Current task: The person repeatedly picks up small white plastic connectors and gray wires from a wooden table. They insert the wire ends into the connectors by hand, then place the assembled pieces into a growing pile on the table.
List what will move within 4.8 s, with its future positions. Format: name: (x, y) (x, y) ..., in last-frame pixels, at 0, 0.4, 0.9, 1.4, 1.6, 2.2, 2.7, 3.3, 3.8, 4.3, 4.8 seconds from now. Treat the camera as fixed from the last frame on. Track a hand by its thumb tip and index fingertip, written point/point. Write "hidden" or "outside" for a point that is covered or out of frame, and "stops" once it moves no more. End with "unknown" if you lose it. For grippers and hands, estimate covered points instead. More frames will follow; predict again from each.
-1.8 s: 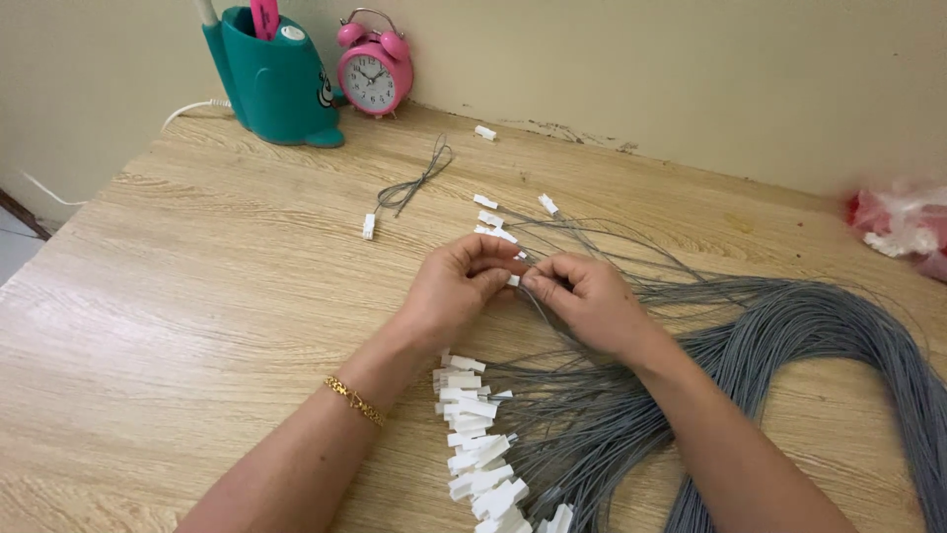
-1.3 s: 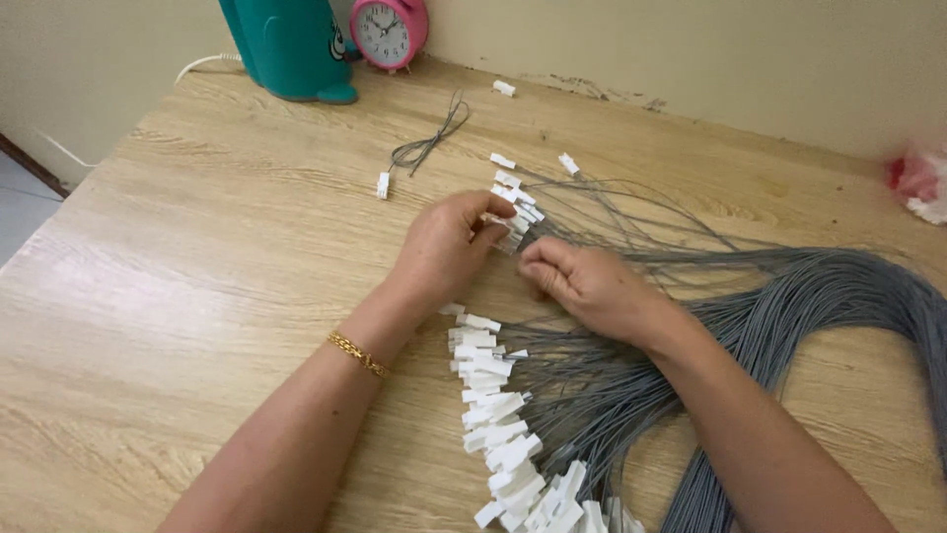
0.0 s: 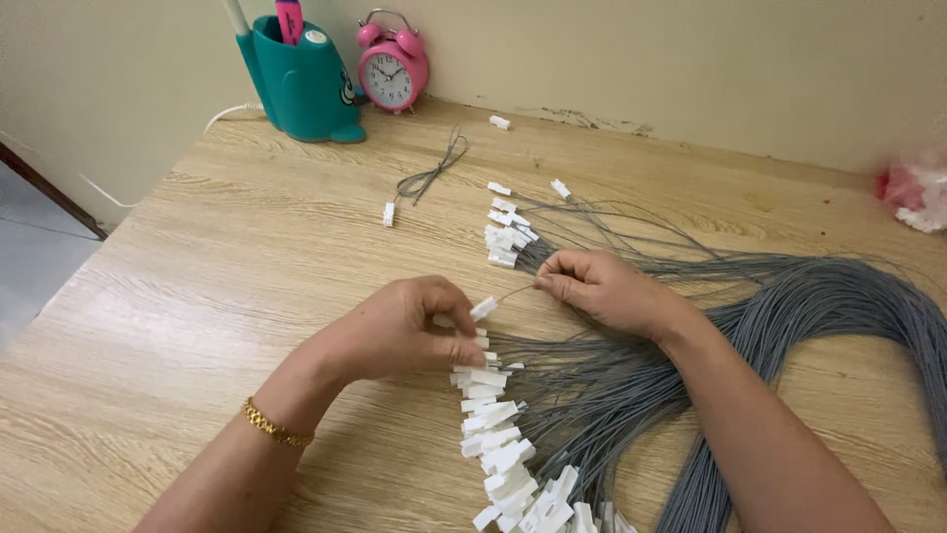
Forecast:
white connector with gray wire: (484, 308) (490, 273) (509, 235) (501, 244) (505, 244) (505, 241) (502, 245) (505, 249) (510, 257) (521, 264) (515, 256)
left hand: (488, 359)/(477, 335) (493, 278)/(497, 264) (490, 235)/(500, 225) (493, 245)/(504, 220) (497, 247)/(507, 230) (497, 235)/(502, 221) (497, 242)/(496, 218) (498, 243)/(501, 218) (506, 251)/(511, 225) (518, 258)/(523, 234) (510, 252)/(515, 229)
right hand: (540, 277)/(542, 290) (542, 265)/(545, 283) (553, 242)/(540, 247) (544, 250)/(538, 244) (543, 248)/(543, 244) (546, 247)/(539, 251) (543, 257)/(540, 260) (545, 263)/(543, 260) (543, 263)/(539, 266) (537, 262)/(538, 265) (534, 253)/(529, 260)

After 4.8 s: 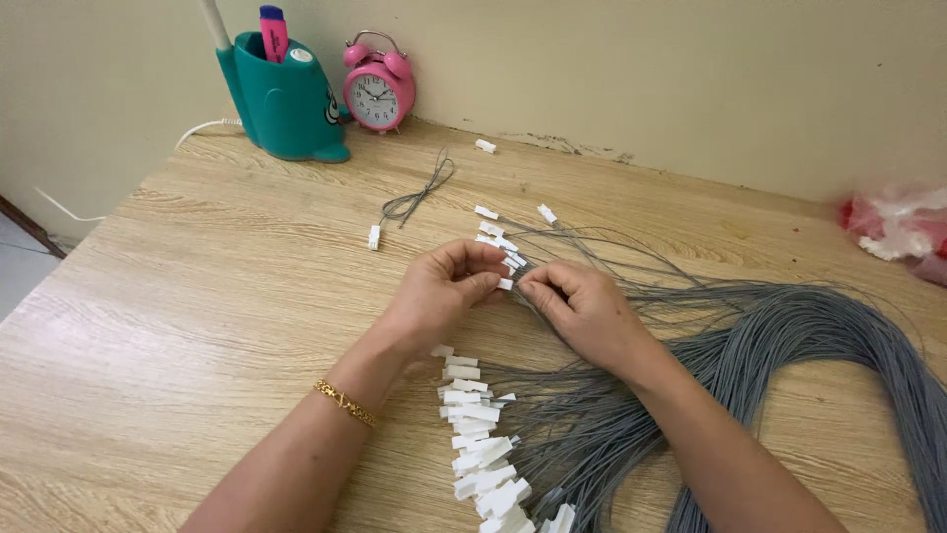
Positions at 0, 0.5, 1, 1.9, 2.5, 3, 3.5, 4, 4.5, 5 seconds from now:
white connector with gray wire: (505, 283) (490, 284) (472, 279) (470, 280) (470, 280) (470, 280) (470, 280) (470, 280) hidden hidden
white connector with gray wire: (462, 361) (462, 361) (462, 361) (465, 354) (501, 345) (493, 357) (513, 376) (511, 350) (506, 313) (495, 288)
left hand: (497, 278)/(502, 255) (484, 278)/(490, 259) (458, 280)/(465, 259) (483, 364)/(478, 346) (527, 365)/(523, 349) (516, 369)/(515, 365) (521, 405)/(511, 401) (524, 425)/(512, 416) (510, 322)/(515, 313) (490, 296)/(487, 280)
right hand: (524, 281)/(519, 287) (504, 304)/(503, 292) (510, 366)/(527, 362) (551, 378)/(561, 360) (566, 352)/(571, 355) (559, 375)/(559, 370) (558, 342)/(560, 348) (556, 329)/(558, 331) (549, 324)/(546, 323) (628, 352)/(620, 346)

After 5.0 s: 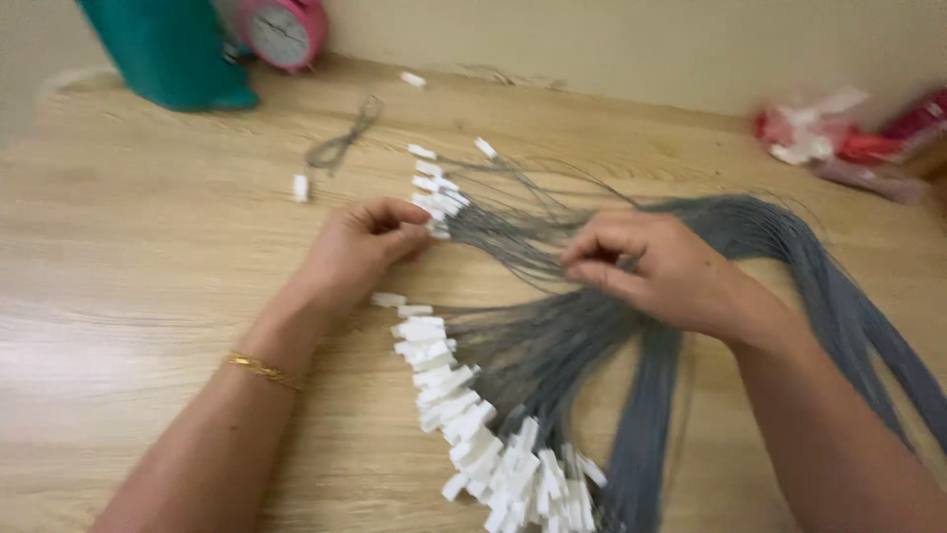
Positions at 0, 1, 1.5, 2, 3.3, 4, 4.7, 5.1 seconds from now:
white connector with gray wire: (434, 225) (425, 228) (425, 230) (424, 229) (425, 228) (446, 197) (456, 202) (442, 208)
bunch of gray wires with metal tips: hidden (660, 424) (697, 418) (765, 375) (715, 192) (482, 247) (468, 249) (485, 203)
left hand: (430, 235)/(425, 219) (413, 225)/(418, 216) (415, 226)/(423, 217) (414, 227)/(421, 217) (417, 228)/(420, 214) (435, 191)/(444, 184) (456, 201)/(464, 190) (431, 205)/(440, 196)
right hand: (569, 268)/(561, 264) (645, 430)/(649, 416) (693, 428)/(685, 435) (749, 384)/(727, 396) (708, 195)/(674, 209) (486, 262)/(513, 282) (472, 259)/(473, 274) (477, 202)/(493, 230)

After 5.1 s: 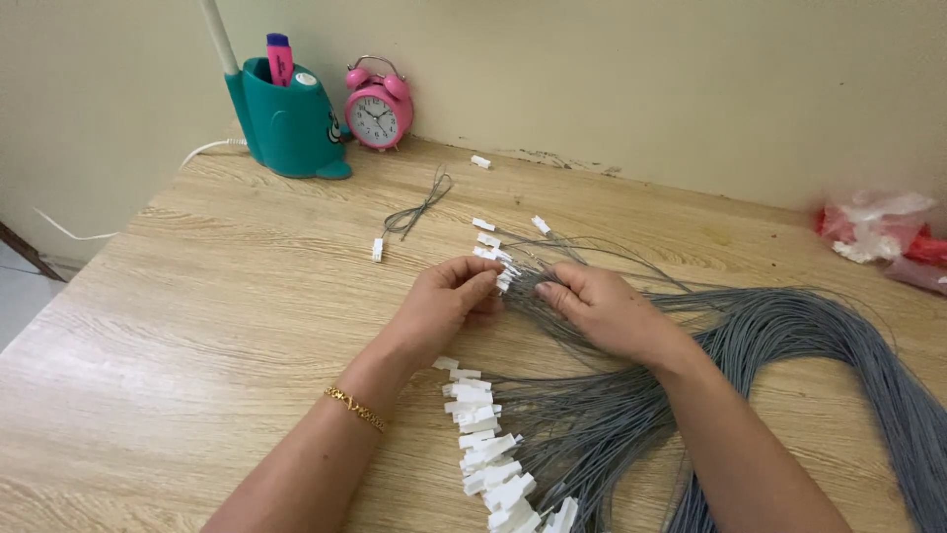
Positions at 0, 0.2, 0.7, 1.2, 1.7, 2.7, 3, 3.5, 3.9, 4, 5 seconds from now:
bunch of gray wires with metal tips: (545, 281) (547, 279) (550, 276) (567, 277) (571, 277) (570, 279) (569, 280) (568, 279) (561, 284) stops
right hand: (537, 280)/(550, 306) (550, 278)/(549, 293) (529, 282)/(536, 293) (544, 288)/(542, 288) (548, 287)/(545, 284) (546, 293)/(546, 291) (544, 296)/(546, 294) (542, 298)/(549, 297) (538, 300)/(543, 295) (538, 299)/(540, 293) (533, 301)/(539, 302)

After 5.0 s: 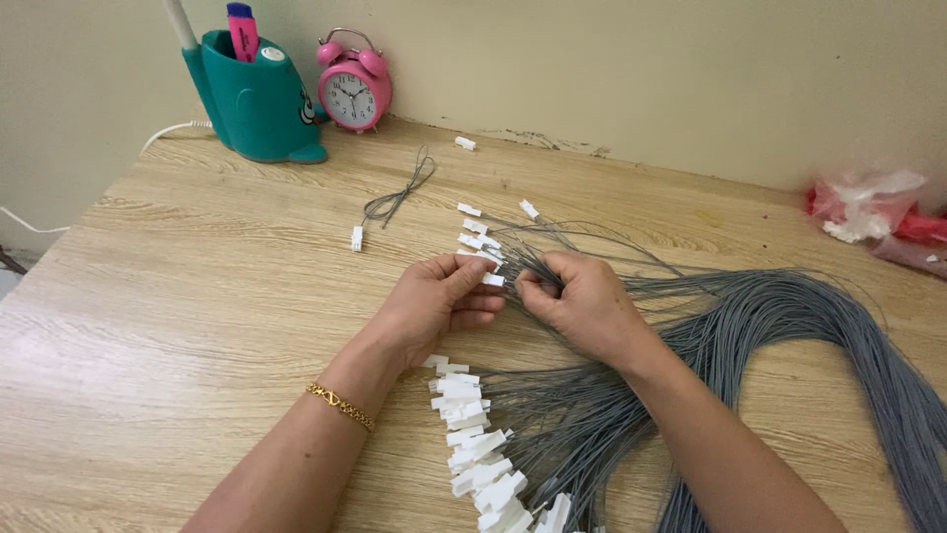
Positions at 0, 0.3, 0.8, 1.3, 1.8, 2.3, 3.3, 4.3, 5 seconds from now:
white connector with gray wire: (493, 278) (493, 280) (495, 279) (492, 274) (461, 283) (454, 279) hidden hidden hidden
white connector with gray wire: (435, 360) (435, 360) (435, 360) (435, 360) (435, 360) (441, 324) (478, 291) (475, 285) (486, 289)
bunch of gray wires with metal tips: (545, 274) (542, 274) (541, 275) (537, 264) (506, 285) (511, 282) (528, 279) (535, 282) (525, 285)
left hand: (483, 262)/(492, 270) (484, 261)/(492, 270) (484, 263)/(494, 270) (485, 256)/(489, 261) (448, 296)/(449, 279) (435, 332)/(444, 319) (474, 275)/(482, 277) (469, 269)/(477, 272) (480, 273)/(486, 275)
right hand: (521, 290)/(527, 290) (520, 288)/(528, 287) (523, 283)/(524, 284) (529, 272)/(536, 287) (494, 300)/(505, 320) (502, 291)/(509, 310) (507, 285)/(508, 288) (516, 292)/(521, 285) (509, 294)/(514, 293)

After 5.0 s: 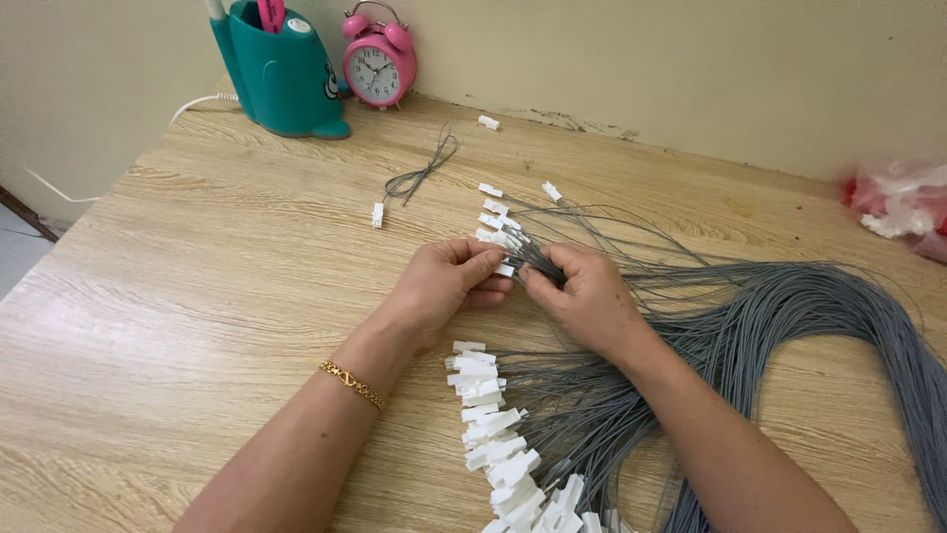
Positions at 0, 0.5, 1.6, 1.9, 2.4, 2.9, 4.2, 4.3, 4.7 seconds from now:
white connector with gray wire: (505, 269) (506, 270) (474, 257) (474, 257) (474, 257) (474, 257) hidden hidden hidden
white connector with gray wire: (469, 346) (469, 346) (480, 358) (472, 350) (472, 352) (477, 349) (503, 280) stops
bunch of gray wires with metal tips: (545, 266) (543, 266) (531, 266) (528, 268) (524, 269) (518, 269) (522, 262) stops
left hand: (499, 252)/(505, 256) (502, 253)/(506, 257) (475, 356)/(472, 352) (469, 356)/(476, 342) (478, 351)/(485, 347) (473, 351)/(481, 341) (503, 269)/(501, 264) (506, 267)/(503, 253) (501, 262)/(502, 264)
right hand: (528, 275)/(533, 274) (527, 273)/(527, 270) (514, 274)/(523, 298) (516, 272)/(517, 290) (515, 278)/(516, 293) (515, 279)/(516, 295) (520, 273)/(515, 284) stops

